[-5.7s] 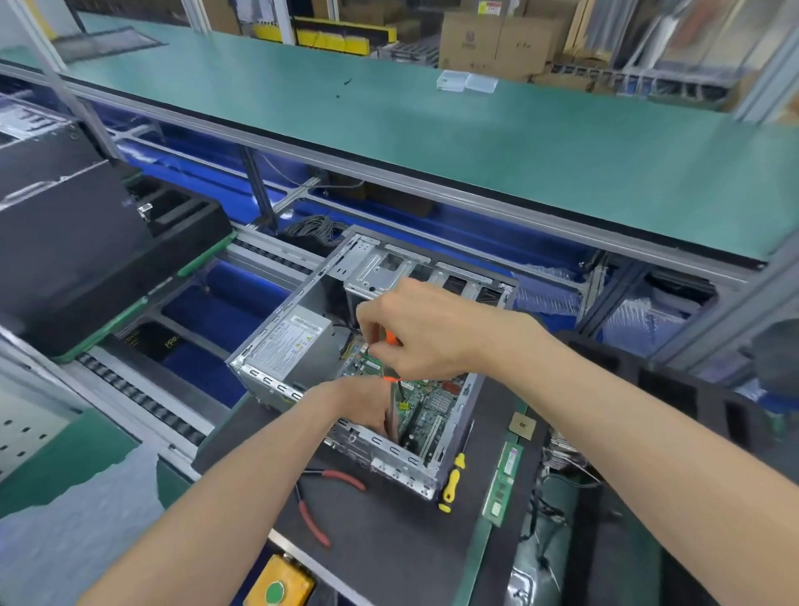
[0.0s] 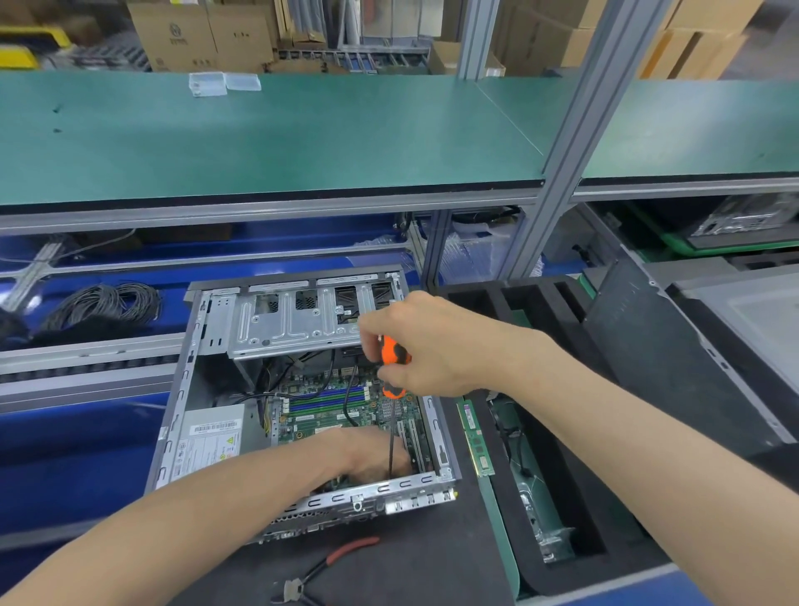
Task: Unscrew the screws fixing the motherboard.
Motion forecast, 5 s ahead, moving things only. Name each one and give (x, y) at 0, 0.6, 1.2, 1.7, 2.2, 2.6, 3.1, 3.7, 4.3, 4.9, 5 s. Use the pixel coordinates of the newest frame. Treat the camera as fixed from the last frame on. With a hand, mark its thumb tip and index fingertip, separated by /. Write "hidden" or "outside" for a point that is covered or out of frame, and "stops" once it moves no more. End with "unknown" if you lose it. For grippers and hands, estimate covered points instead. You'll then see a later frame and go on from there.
orange-handled screwdriver: (393, 385) (394, 383) (422, 362) (430, 360) (427, 361) (422, 360) (409, 353) (401, 347) stops
right hand: (383, 365)/(378, 356) (397, 370)/(373, 354) (413, 331)/(404, 316) (424, 329)/(415, 314) (419, 330)/(411, 315) (417, 327)/(407, 313) (389, 324)/(393, 307) (382, 317)/(387, 301) stops

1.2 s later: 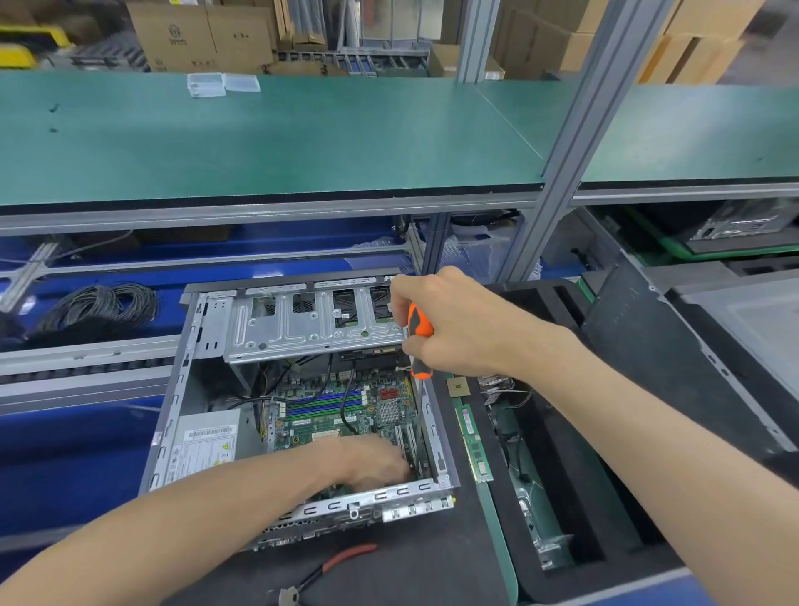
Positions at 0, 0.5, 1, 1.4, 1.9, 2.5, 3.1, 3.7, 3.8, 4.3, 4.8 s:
orange-handled screwdriver: (421, 369) (429, 366) (426, 367) (420, 366) (408, 359) (399, 352) (396, 350) (393, 351) (393, 351) (395, 360) (407, 380)
left hand: (375, 469)/(378, 480) (385, 413)/(380, 411) (372, 405)/(364, 396) (407, 454)/(409, 447) (419, 463)/(418, 459) (413, 457)/(413, 451) (414, 459)/(413, 453) (415, 459)/(414, 454) (415, 460)/(411, 456) (415, 465)/(410, 458) (418, 476)/(414, 473)
right hand: (412, 337)/(403, 322) (422, 334)/(414, 320) (417, 336)/(410, 321) (416, 332)/(406, 319) (387, 329)/(391, 312) (380, 321)/(385, 306) (377, 320)/(380, 306) (375, 322)/(379, 308) (375, 323)/(379, 308) (370, 333)/(387, 315) (364, 350)/(405, 328)

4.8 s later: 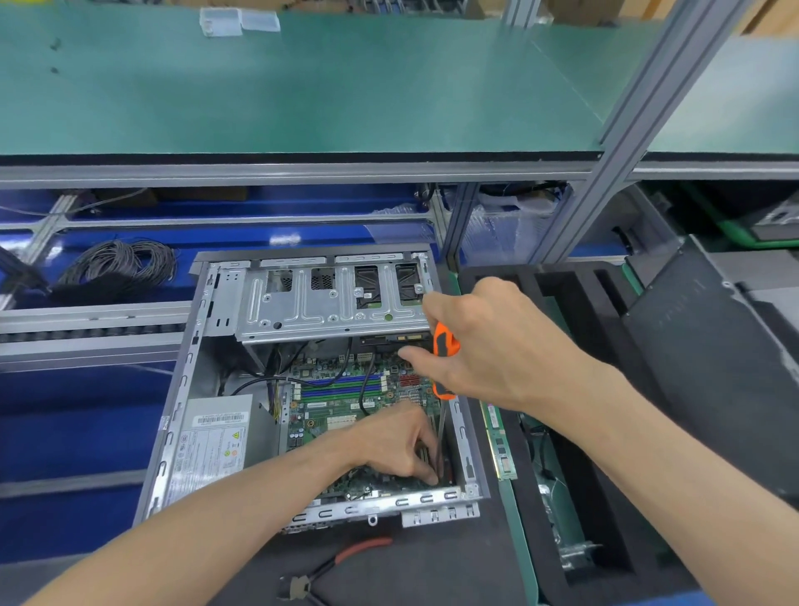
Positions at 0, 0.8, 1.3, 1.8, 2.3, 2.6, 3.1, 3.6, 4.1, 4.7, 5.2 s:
orange-handled screwdriver: (444, 390) (473, 443) (476, 443) (464, 444) (468, 442) (468, 414) (473, 457) (480, 458) (467, 452) stops
left hand: (441, 477)/(437, 474) (431, 455)/(424, 464) (448, 456)/(430, 466) (458, 462)/(435, 470) (424, 467)/(427, 467) (415, 462)/(416, 464) (420, 464)/(423, 460) (423, 461)/(429, 462) (422, 459)/(422, 462) (426, 457)/(418, 465) (439, 462)/(419, 459)
right hand: (394, 350)/(445, 327) (428, 392)/(479, 377) (429, 384)/(466, 363) (423, 395)/(465, 387) (435, 393)/(465, 387) (431, 419)/(458, 397) (424, 402)/(475, 391) (437, 405)/(477, 392) (435, 403)/(465, 394) (480, 433)/(464, 440) (488, 444)/(444, 431)

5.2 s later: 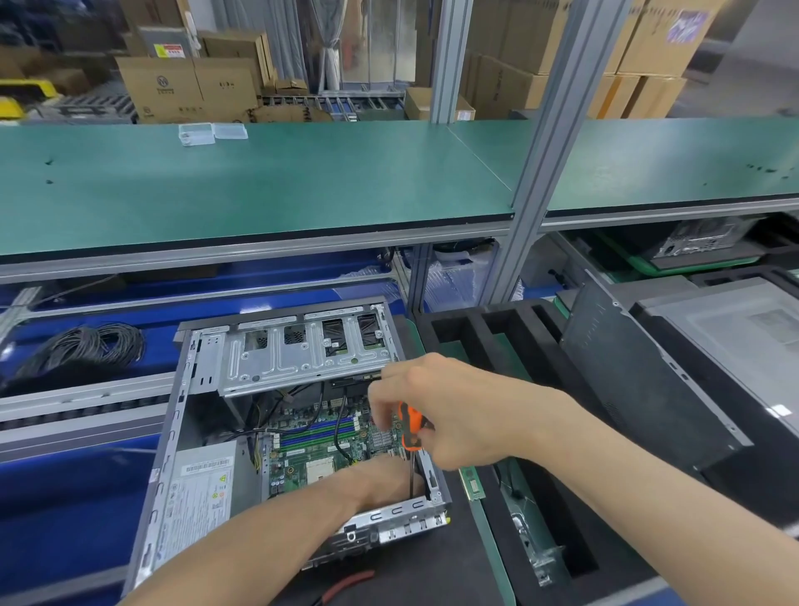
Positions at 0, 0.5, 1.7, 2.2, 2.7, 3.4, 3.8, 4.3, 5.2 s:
orange-handled screwdriver: (411, 441) (410, 439) (407, 405) (411, 415) (422, 421) (414, 389) (407, 375) (396, 275) (437, 444)
left hand: (409, 484)/(392, 485) (418, 481)/(408, 487) (411, 477)/(404, 477) (418, 477)/(418, 479) (414, 482)/(416, 480) (385, 421)/(371, 434) (420, 434)/(421, 436) (407, 302)/(414, 311) (395, 363)/(386, 382)
right hand: (427, 433)/(393, 426) (423, 425)/(391, 418) (399, 405)/(399, 389) (415, 398)/(399, 379) (408, 400)/(409, 374) (399, 396)/(408, 376) (383, 396)/(398, 356) (401, 348)/(404, 363) (458, 484)/(468, 503)

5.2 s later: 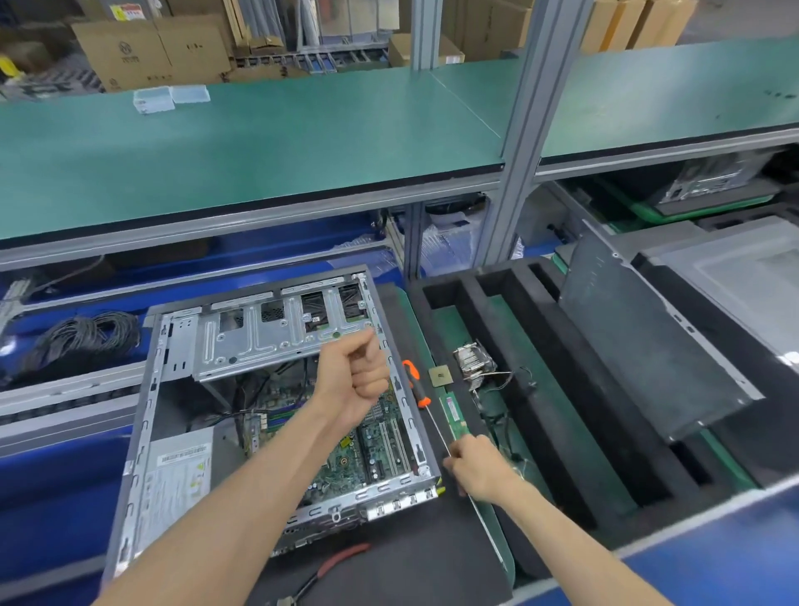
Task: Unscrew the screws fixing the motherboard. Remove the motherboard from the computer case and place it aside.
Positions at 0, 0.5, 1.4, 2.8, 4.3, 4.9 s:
orange-handled screwdriver: (429, 415) (421, 399) (421, 399) (421, 399) hidden hidden
green motherboard: (345, 462) (345, 462) (345, 462) (345, 462) (345, 462) (309, 440)
left hand: (375, 335)/(365, 357) (421, 303)/(468, 310) (527, 360)/(545, 376) (527, 388)/(535, 396) (300, 393)/(316, 378) (268, 433)/(267, 402)
right hand: (452, 454)/(463, 473) (468, 361)/(436, 367) (525, 394)/(494, 409) (526, 412)/(508, 417) (324, 430)/(297, 430) (333, 471)/(319, 458)

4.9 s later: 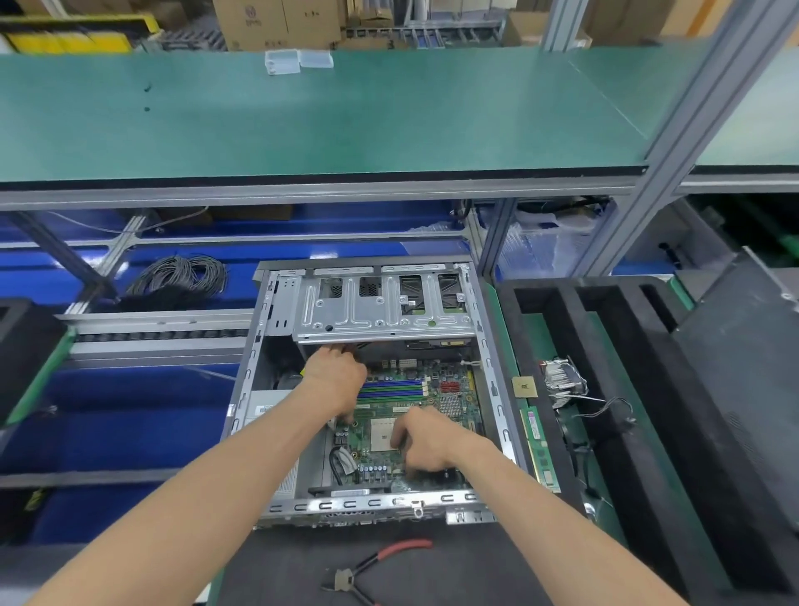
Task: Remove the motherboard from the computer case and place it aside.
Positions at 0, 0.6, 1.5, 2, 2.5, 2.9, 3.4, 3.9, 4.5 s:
left hand: (347, 405)/(349, 374) (361, 389)/(362, 355) (375, 409)/(361, 372) (375, 399)/(363, 368) (376, 385)/(366, 372) (373, 387)/(380, 373) (363, 477)/(366, 452) (352, 477)/(353, 461) (352, 472)/(354, 465)
right hand: (409, 461)/(394, 443) (419, 470)/(428, 465) (430, 396)/(414, 361) (423, 394)/(418, 366) (422, 383)/(420, 368) (403, 400)/(403, 369) (409, 481)/(392, 466) (406, 478)/(393, 464) (413, 468)/(396, 464)

